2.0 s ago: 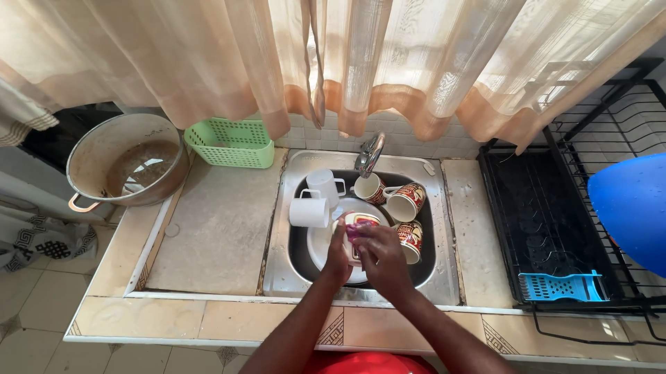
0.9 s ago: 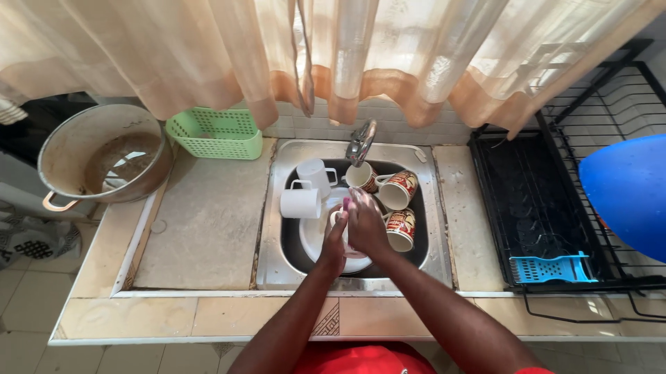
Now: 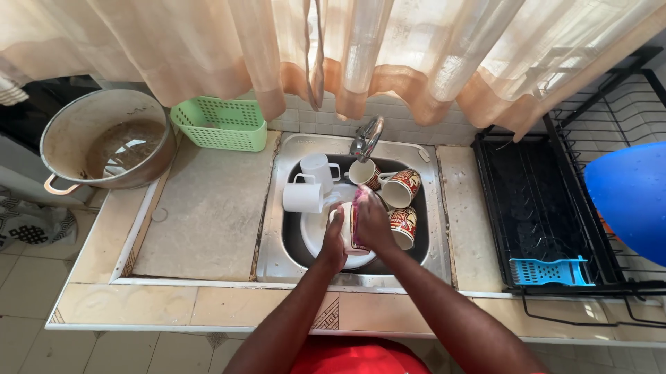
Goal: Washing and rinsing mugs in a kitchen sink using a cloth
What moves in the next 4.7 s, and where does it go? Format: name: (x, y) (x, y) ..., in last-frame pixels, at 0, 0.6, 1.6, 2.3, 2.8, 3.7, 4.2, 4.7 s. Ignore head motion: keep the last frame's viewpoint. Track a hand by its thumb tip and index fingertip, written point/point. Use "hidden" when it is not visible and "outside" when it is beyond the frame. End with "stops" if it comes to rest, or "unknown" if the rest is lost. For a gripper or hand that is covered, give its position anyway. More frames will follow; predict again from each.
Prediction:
pink dish cloth: (359, 213) hidden (364, 202) (362, 204) (353, 216) (361, 208) (349, 236) (353, 237)
left hand: (338, 205)/(343, 204) (339, 204)/(345, 207) (333, 204)/(348, 201) (331, 204)/(344, 202) (323, 201)/(338, 198) (332, 203)/(339, 197) (340, 198)/(342, 195) (348, 203)/(347, 197)
right hand: (362, 198)/(356, 186) (347, 216)/(343, 197) (366, 192)/(351, 191) (356, 204)/(361, 193) (370, 210)/(370, 210) (351, 214)/(362, 191) (346, 209)/(335, 194) (353, 194)/(355, 183)

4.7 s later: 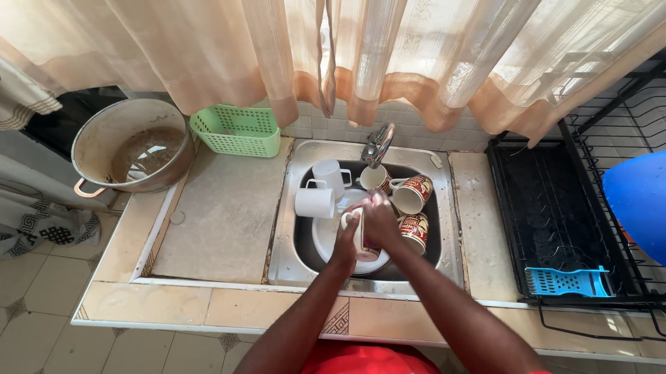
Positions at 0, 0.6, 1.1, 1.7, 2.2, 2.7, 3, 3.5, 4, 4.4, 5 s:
pink dish cloth: (364, 245) (368, 246) (371, 241) (373, 228) (374, 218) (372, 209) (371, 204) (370, 196) (374, 215) (372, 230) (383, 219)
left hand: (359, 210)/(358, 204) (363, 209)/(365, 206) (360, 211)/(371, 210) (359, 211)/(365, 210) (361, 213)/(366, 208) (353, 209)/(362, 209) (350, 205)/(362, 209) (348, 212)/(356, 208) (346, 213)/(352, 211) stops
right hand: (365, 202)/(366, 191) (365, 204)/(359, 202) (372, 203)/(367, 215) (362, 218)/(354, 207) (373, 205)/(366, 200) (357, 225)/(367, 209) (356, 211)/(356, 200) (372, 205)/(367, 198) (375, 215)/(376, 205) (383, 208)/(378, 204) (392, 202)/(376, 200)

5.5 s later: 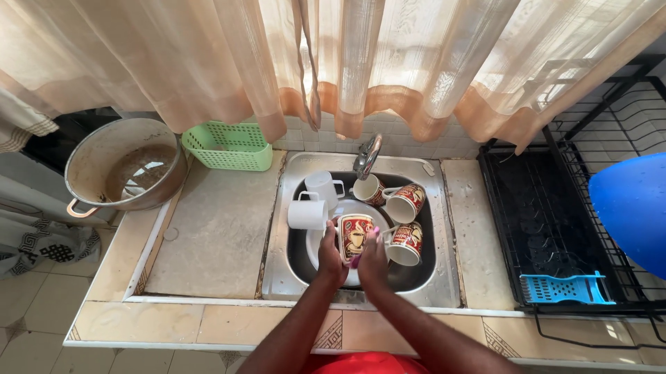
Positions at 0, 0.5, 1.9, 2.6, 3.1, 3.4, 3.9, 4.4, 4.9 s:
red patterned coffee mug: (355, 238) (353, 243) (347, 238) (340, 234) (354, 246) (350, 241) (345, 235) (359, 236) (350, 231)
pink dish cloth: (364, 249) (368, 239) (350, 244) (343, 232) (348, 212) (355, 210) (339, 231) (368, 208) (344, 233)
left hand: (328, 222)/(342, 217) (334, 229)/(337, 218) (334, 220)/(358, 222) (324, 219)/(349, 218) (337, 219)/(363, 220) (330, 221)/(358, 220) (335, 224)/(355, 223) (344, 220)/(368, 232) (336, 222)/(355, 220)
right hand: (367, 229)/(371, 231) (368, 216)/(354, 224) (350, 235)/(359, 214) (341, 243)/(343, 220) (350, 208)/(342, 207) (355, 218)/(349, 222) (342, 237)/(338, 217) (363, 202)/(365, 205) (344, 241)/(344, 218)

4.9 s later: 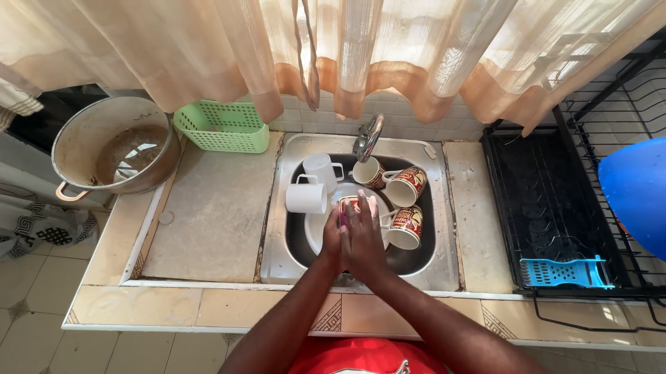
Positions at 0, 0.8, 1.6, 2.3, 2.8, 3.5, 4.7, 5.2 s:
red patterned coffee mug: (351, 216) (359, 223) (355, 227) (360, 226) (353, 223) (354, 223) (352, 214) (357, 223)
pink dish cloth: (344, 219) (365, 205) (354, 209) (408, 214) (393, 222) (394, 217) (366, 197) (366, 186)
left hand: (336, 207)/(356, 205) (345, 204)/(362, 203) (347, 204)/(357, 196) (343, 207)/(369, 215) (333, 202)/(363, 206) (334, 203)/(365, 205) (340, 201)/(362, 201) (344, 203)/(369, 212)
right hand: (344, 227)/(345, 203) (364, 192)/(360, 190) (354, 205)/(352, 198) (405, 206)/(408, 199) (389, 225)/(395, 208) (390, 212)/(399, 209) (353, 210)/(358, 199) (364, 183)/(363, 178)

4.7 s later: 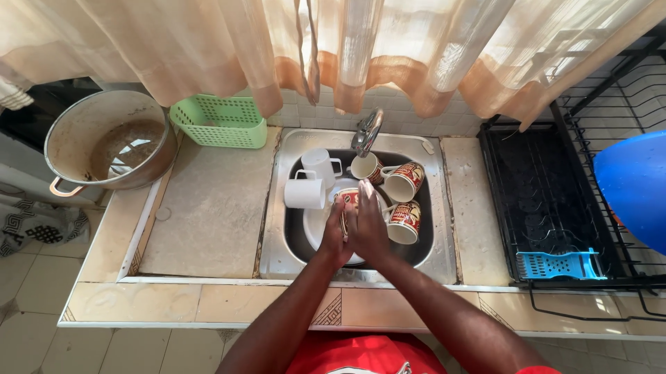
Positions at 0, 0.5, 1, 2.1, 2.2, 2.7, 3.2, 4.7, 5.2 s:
red patterned coffee mug: (350, 211) (355, 220) (346, 211) (352, 222) (357, 221) (341, 219) (357, 227) (356, 221) (360, 230)
pink dish cloth: (363, 194) (363, 183) hidden hidden (361, 175) hidden hidden (361, 194) hidden
left hand: (338, 198)/(359, 198) (342, 200)/(366, 209) (341, 201)/(357, 198) (334, 199)/(361, 197) (333, 202)/(362, 203) (321, 205)/(343, 192) (340, 200)/(358, 193) (334, 201)/(353, 198) (344, 202)/(360, 201)
right hand: (351, 207)/(356, 196) (361, 179)/(360, 175) (346, 206)/(351, 186) (351, 183)/(351, 172) (354, 180)/(351, 173) (328, 209)/(335, 189) (343, 195)/(346, 193) (348, 189)/(358, 189) (348, 196)/(355, 205)

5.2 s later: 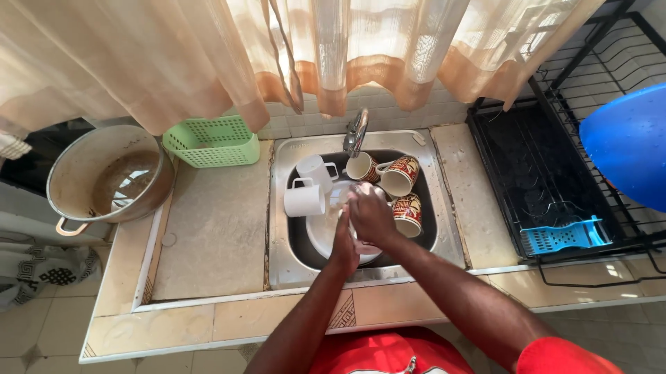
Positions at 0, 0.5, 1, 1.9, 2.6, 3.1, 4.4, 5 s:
pink dish cloth: hidden hidden hidden (395, 184) (360, 234) (368, 232) (358, 228) (351, 199)
left hand: (343, 203)/(358, 200) (337, 204)/(356, 199) (343, 201)/(367, 201) (338, 204)/(367, 206) (335, 206)/(366, 211) (353, 205)/(371, 214) (340, 204)/(365, 210) (363, 204)/(387, 193)
right hand: (345, 197)/(354, 204) (354, 201)/(356, 191) (351, 193)/(358, 203) (389, 183)/(397, 169) (357, 242)/(353, 233) (354, 247)/(361, 225) (341, 240)/(352, 230) (343, 225)/(345, 199)

